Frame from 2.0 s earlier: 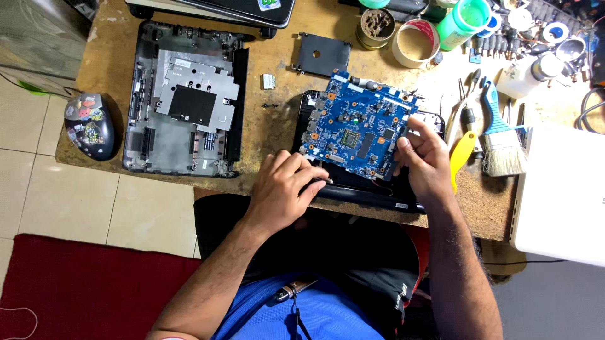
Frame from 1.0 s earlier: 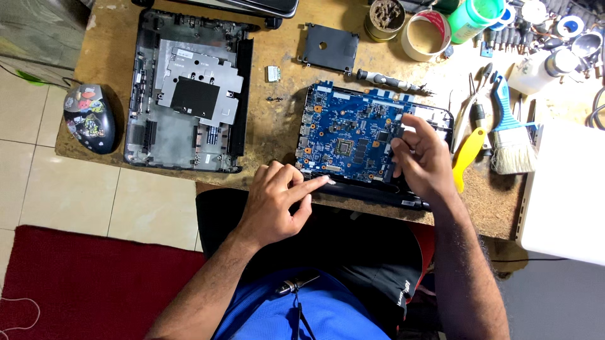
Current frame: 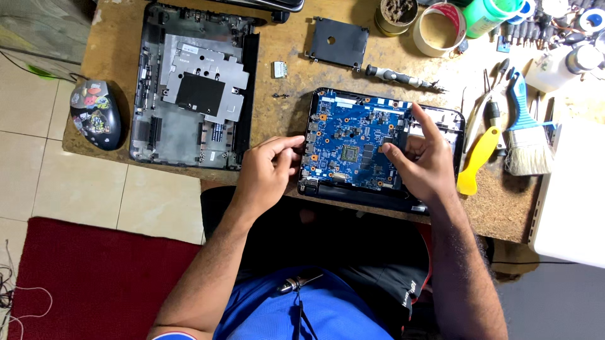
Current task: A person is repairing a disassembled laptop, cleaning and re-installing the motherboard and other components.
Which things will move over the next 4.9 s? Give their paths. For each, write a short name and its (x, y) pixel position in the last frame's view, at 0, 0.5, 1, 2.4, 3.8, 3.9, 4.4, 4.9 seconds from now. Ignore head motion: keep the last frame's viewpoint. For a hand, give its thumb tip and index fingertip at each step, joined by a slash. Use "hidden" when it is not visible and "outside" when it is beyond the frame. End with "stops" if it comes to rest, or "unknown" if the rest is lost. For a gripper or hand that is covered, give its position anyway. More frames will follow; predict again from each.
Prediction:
left hand: (290, 150)/(305, 140) (303, 159)/(306, 142) (305, 150)/(306, 141) (310, 122)/(306, 130) (307, 138)/(305, 129) (305, 141)/(306, 131) (297, 153)/(306, 128) (304, 164)/(308, 129)
right hand: (389, 146)/(417, 103) (385, 149)/(417, 107) (386, 148)/(411, 107) (396, 139)/(411, 106) (394, 143)/(414, 113) (393, 143)/(412, 113) (394, 148)/(413, 116) (394, 141)/(412, 111)

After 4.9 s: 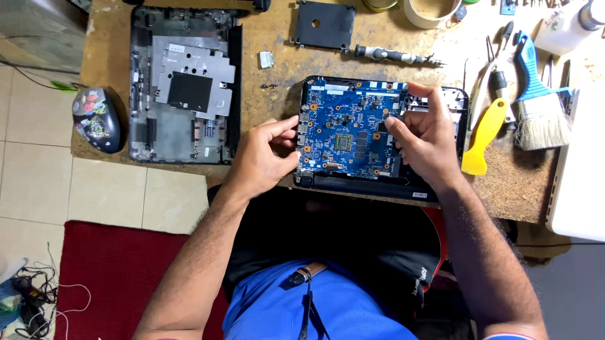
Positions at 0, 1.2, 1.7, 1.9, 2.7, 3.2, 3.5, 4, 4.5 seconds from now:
left hand: (298, 154)/(300, 117) (296, 162)/(298, 135) (304, 118)/(300, 105) (307, 122)/(301, 106) (390, 143)/(409, 146) (378, 164)/(389, 126) (376, 149)/(379, 117) (379, 124)/(379, 105) (309, 142)/(317, 135)
right hand: (389, 122)/(407, 89) (379, 125)/(382, 85) (381, 127)/(380, 88) (382, 127)/(382, 88) (405, 190)/(404, 184) (402, 194)/(408, 195) (404, 130)/(401, 109) (391, 117)/(389, 101) (371, 146)/(376, 128)

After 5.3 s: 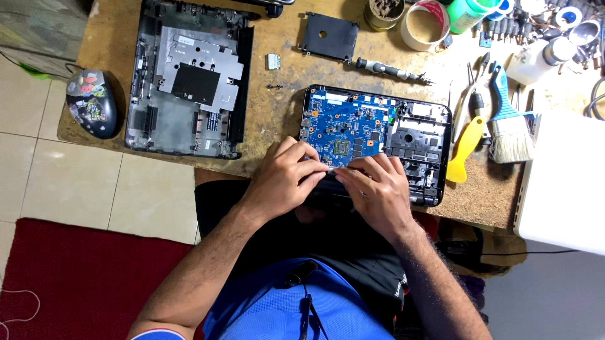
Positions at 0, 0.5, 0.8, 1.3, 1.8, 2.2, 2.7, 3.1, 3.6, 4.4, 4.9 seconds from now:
left hand: (326, 173)/(323, 171) (320, 173)/(320, 168) (324, 186)/(320, 177) (323, 193)/(318, 177) (321, 193)/(320, 177) (314, 158)/(314, 159) (307, 126)/(316, 121) (313, 133)/(317, 130) (325, 174)/(322, 172) (326, 180)/(323, 181) (326, 182)/(325, 176)
right hand: (339, 176)/(339, 174) (334, 174)/(334, 169) (336, 177)/(334, 174) (336, 177)/(336, 172) (335, 176)/(335, 174) (329, 170)/(328, 169) (324, 177)/(329, 171) (340, 179)/(337, 175) (343, 177)/(336, 176) (348, 179)/(338, 180) (356, 189)/(342, 187)

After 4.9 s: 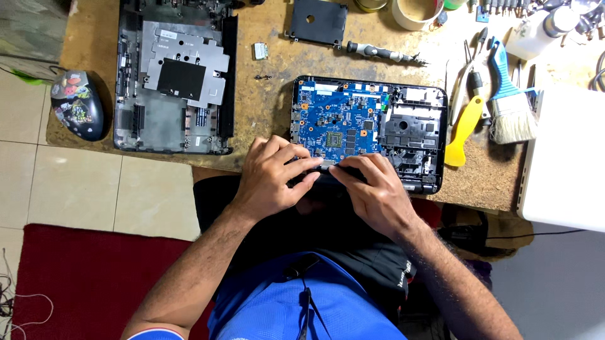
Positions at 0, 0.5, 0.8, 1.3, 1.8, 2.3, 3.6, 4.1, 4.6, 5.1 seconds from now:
left hand: (318, 172)/(317, 166) (318, 171)/(320, 167) (317, 162)/(314, 162) (319, 162)/(312, 162) (318, 163)/(311, 163) (318, 164)/(312, 165) (362, 165)/(361, 163) (368, 164)/(364, 163) (372, 170)/(367, 163) (371, 162)/(365, 167)
right hand: (349, 178)/(335, 176) (354, 177)/(334, 174) (353, 178)/(333, 174) (354, 176)/(335, 169) (337, 167)/(337, 166) (331, 165)/(333, 164) (382, 167)/(379, 167) (377, 168)/(377, 164) (384, 163)/(384, 163) (380, 170)/(378, 165)

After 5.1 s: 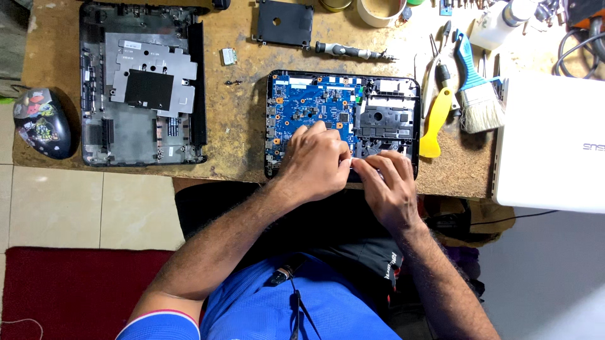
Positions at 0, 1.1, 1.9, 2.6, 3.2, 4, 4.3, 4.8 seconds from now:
left hand: (348, 159)/(343, 165) (345, 160)/(342, 160) (343, 155)/(337, 154) (328, 138)/(323, 138) (306, 142)/(300, 145) (289, 124)/(301, 119) (289, 122)/(294, 124) (278, 101)/(288, 115)
right hand: (358, 167)/(355, 163) (355, 166)/(352, 165) (355, 168)/(356, 165) (358, 166)/(350, 161) (362, 161)/(352, 156) (315, 177)/(314, 149) (366, 129)/(369, 112) (485, 93)/(494, 78)

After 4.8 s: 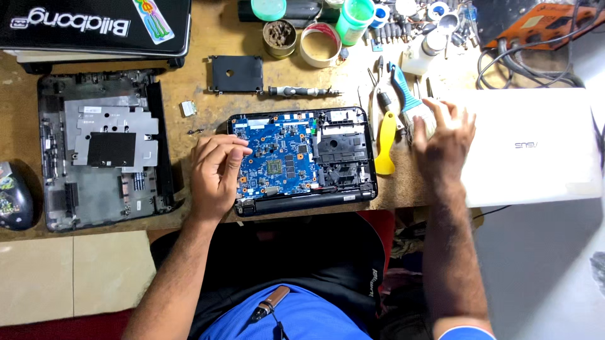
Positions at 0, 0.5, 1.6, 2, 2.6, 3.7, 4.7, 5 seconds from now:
white toothbrush: (374, 93) (377, 80) (447, 76) (440, 77) (304, 183) (308, 179) (328, 159) (317, 158)
right hand: (420, 113)/(425, 100) (367, 99)/(380, 109) (443, 81)/(446, 83) (431, 80)/(440, 81) (322, 182)/(319, 181) (323, 174)/(321, 174) (343, 158)/(343, 157) (330, 157)/(328, 156)

